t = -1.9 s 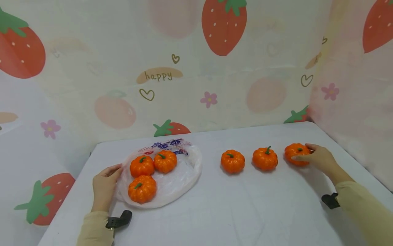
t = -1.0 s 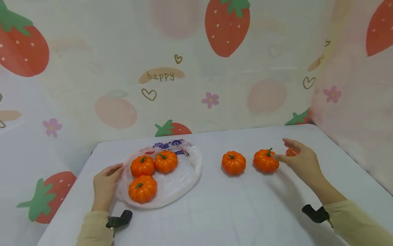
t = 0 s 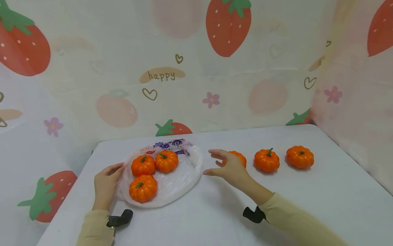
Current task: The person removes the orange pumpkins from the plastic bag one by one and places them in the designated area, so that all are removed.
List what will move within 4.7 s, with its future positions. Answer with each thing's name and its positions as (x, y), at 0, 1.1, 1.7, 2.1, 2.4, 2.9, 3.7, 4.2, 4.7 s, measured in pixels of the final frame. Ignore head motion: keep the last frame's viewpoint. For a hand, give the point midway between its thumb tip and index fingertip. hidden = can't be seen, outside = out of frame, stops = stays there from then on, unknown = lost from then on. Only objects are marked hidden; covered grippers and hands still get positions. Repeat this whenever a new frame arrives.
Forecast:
orange pumpkin: (143, 189) (143, 189) (143, 189) (143, 188) (142, 188) (143, 188) (158, 182) (175, 180) (195, 185)
right hand: (202, 158) (156, 175) (147, 179) (146, 181) (147, 181) (147, 180) (162, 174) (177, 172) (196, 178)

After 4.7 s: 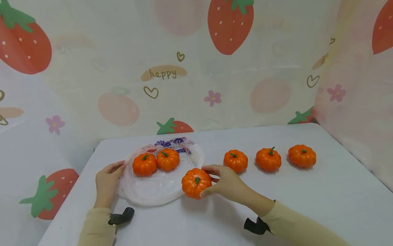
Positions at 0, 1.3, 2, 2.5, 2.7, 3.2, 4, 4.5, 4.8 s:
orange pumpkin: (196, 184) (247, 198) stops
right hand: (198, 177) (245, 190) (247, 189) (247, 186) (241, 179) (203, 166) (172, 154) (166, 150) (166, 151)

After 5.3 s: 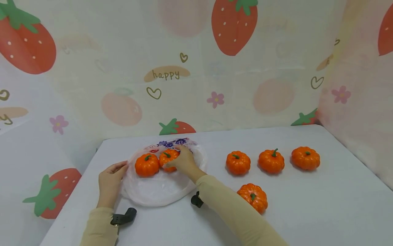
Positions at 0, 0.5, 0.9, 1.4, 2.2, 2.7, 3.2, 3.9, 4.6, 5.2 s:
orange pumpkin: (170, 161) (171, 160) (170, 158) (170, 147) (192, 148) (218, 150) (241, 158) (275, 172) (288, 189) (290, 193)
right hand: (170, 153) (170, 153) (170, 151) (170, 142) (190, 142) (216, 143) (237, 151) (269, 164) (282, 179) (281, 182)

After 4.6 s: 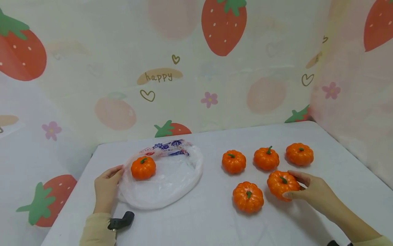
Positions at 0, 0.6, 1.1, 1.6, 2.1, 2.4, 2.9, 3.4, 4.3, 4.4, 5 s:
right hand: (277, 176) (277, 179) (279, 181) (278, 168) (247, 161) (230, 162) (204, 160) (167, 160) (148, 162) stops

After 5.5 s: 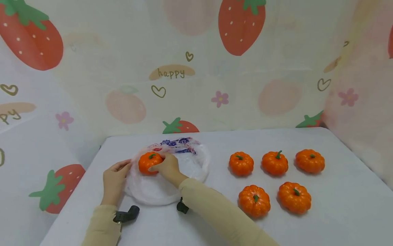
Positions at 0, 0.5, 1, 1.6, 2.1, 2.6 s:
orange pumpkin: (150, 164) (159, 159) (174, 143) (200, 148) (238, 151) hidden
right hand: (155, 158) (164, 153) (179, 140) (206, 143) (242, 147) unknown

